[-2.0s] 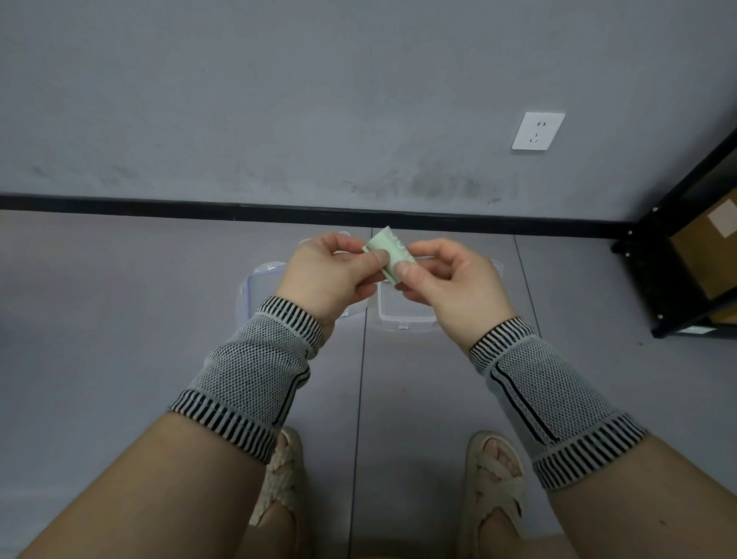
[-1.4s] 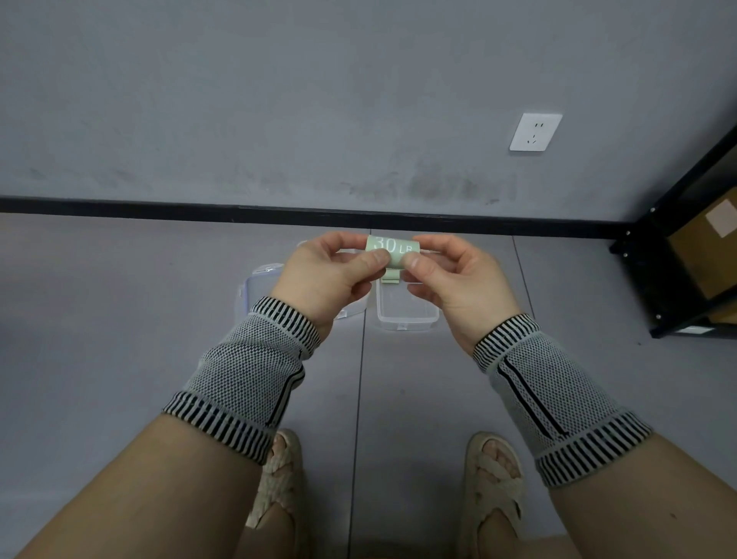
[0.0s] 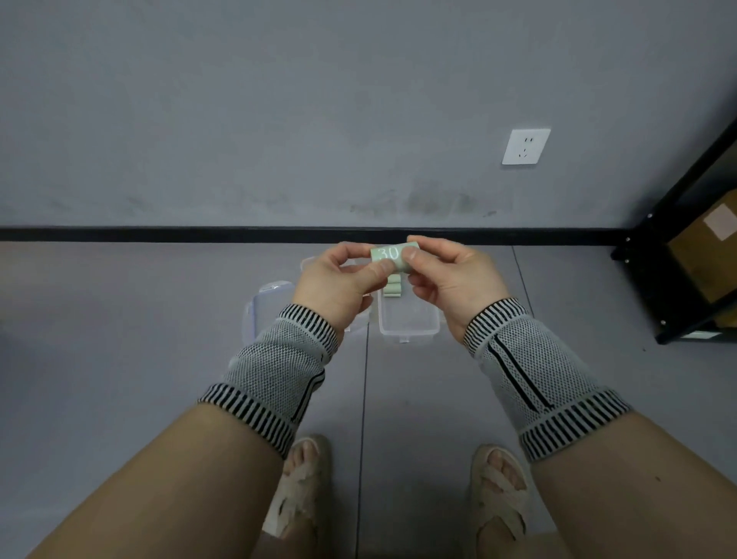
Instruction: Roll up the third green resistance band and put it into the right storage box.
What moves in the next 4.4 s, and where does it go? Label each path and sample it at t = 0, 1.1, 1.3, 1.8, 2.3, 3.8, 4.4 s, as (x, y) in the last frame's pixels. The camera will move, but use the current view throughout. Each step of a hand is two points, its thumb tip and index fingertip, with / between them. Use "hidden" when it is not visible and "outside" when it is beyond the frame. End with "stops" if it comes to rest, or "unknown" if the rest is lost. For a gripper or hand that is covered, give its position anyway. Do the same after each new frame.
green resistance band: (394, 256) (393, 287) (391, 288) (394, 293) stops
left hand: (391, 261)/(382, 252) (393, 287)/(387, 284) (383, 293)/(381, 283) (368, 307)/(379, 287) (387, 316)/(381, 289) (393, 321)/(386, 279) (393, 321)/(386, 279)
right hand: (402, 251)/(405, 238) (397, 289)/(399, 290) (394, 290)/(396, 291) (396, 291)/(399, 295) (398, 295)/(402, 299) stops

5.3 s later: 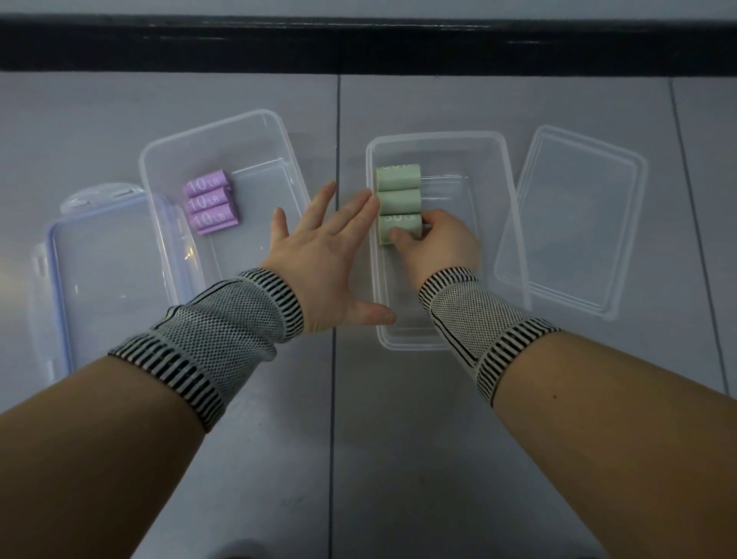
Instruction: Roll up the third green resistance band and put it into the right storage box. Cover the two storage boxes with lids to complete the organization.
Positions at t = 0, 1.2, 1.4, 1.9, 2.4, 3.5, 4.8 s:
plain translucent lid: (575, 221) (575, 221) (575, 221) (575, 221) (575, 221) outside (638, 249)
left hand: (397, 316)/(376, 188) (398, 315)/(375, 188) (398, 314)/(373, 188) (504, 243)/(511, 154) (607, 278)/(629, 215) (709, 234)/outside (644, 300)/(616, 237)
right hand: (391, 225)/(410, 224) (391, 233)/(413, 199) (392, 234)/(413, 195) (538, 205)/(571, 151) (621, 319)/(613, 303) outside (651, 298)/(699, 264)

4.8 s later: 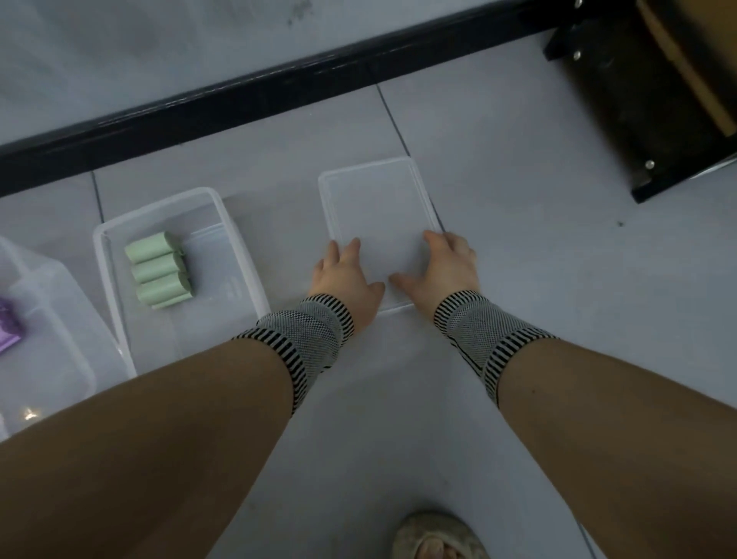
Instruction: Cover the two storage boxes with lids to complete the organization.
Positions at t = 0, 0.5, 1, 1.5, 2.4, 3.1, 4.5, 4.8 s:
plain translucent lid: (380, 234) (242, 181) (148, 294) (174, 294) (195, 295) (198, 292) (199, 290) (171, 299)
left hand: (380, 278)/(351, 232) (255, 243)/(190, 168) (116, 374)/(85, 299) (135, 372)/(109, 305) (142, 263)/(102, 220) (138, 261)/(101, 219) (144, 256)/(106, 219) (138, 307)/(106, 254)
right hand: (392, 272)/(427, 230) (264, 244)/(307, 186) (184, 355)/(206, 288) (204, 359)/(226, 292) (171, 231)/(183, 175) (182, 232)/(191, 182) (178, 236)/(193, 182) (177, 283)/(187, 212)

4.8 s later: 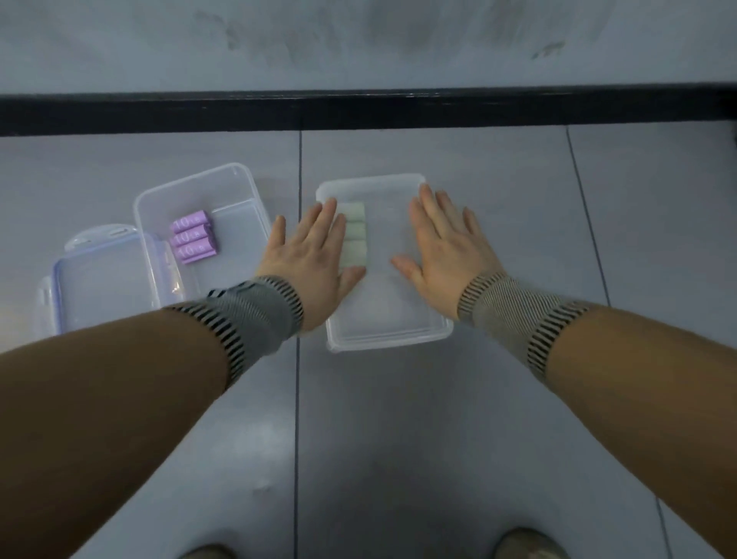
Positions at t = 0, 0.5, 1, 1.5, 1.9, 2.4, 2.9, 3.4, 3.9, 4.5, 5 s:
clear storage box for green bands: (382, 263) (380, 261) (378, 228) (375, 178) (375, 173) (380, 169) stops
plain translucent lid: (382, 262) (380, 258) (378, 223) (375, 170) (375, 165) stops
blue-rimmed clip lid: (106, 288) (106, 288) (106, 288) (106, 288) (106, 288) (106, 288) (106, 288) (58, 336) outside (15, 220) (185, 269)
left hand: (362, 260)/(340, 208) (354, 329)/(335, 269) (351, 291)/(335, 228) (347, 233)/(334, 173) (346, 227)/(334, 167) (251, 235)/(237, 172) (32, 378)/outside (43, 371)/(29, 349) outside (45, 328)/(12, 291) (148, 315)/(122, 284)
right hand: (396, 251)/(417, 193) (398, 322)/(413, 261) (394, 294)/(402, 235) (391, 233)/(397, 179) (389, 228)/(395, 173) (312, 216)/(312, 152) (84, 358)/(80, 309) (101, 379)/(101, 335) outside (133, 250)/(106, 197) (288, 279)/(272, 242)

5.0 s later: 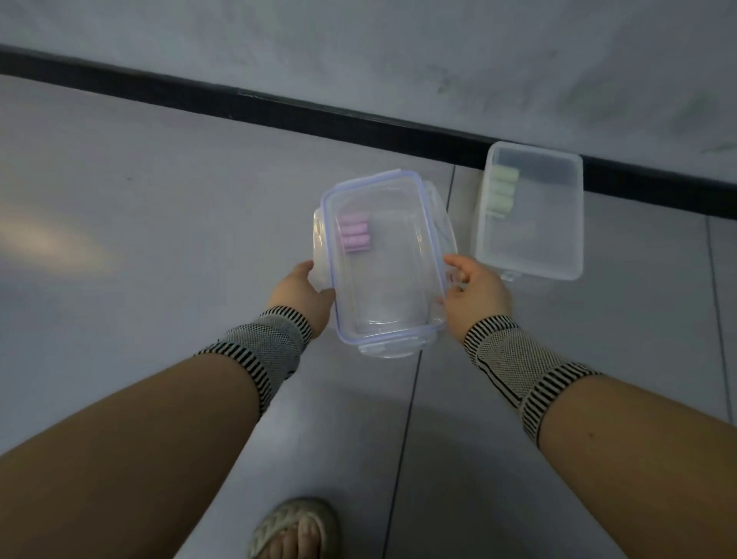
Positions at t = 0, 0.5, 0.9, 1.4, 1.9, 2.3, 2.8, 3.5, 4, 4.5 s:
clear storage box for purple bands: (389, 263) (392, 261) (374, 269) stops
left hand: (330, 288)/(309, 257) (340, 286)/(318, 253) (323, 292)/(302, 257) (338, 279)/(320, 252) (382, 269)/(351, 228) (382, 271)/(352, 227) (367, 240)/(341, 202) (367, 239)/(337, 197) (379, 334)/(368, 275) (379, 345)/(366, 283)
right hand: (454, 290)/(443, 256) (440, 281)/(455, 256) (425, 293)/(438, 269) (384, 292)/(416, 247) (393, 286)/(426, 241) (421, 263)/(427, 238) (413, 222)/(426, 195) (366, 199)/(371, 185) (395, 322)/(398, 272) (391, 347)/(399, 282)

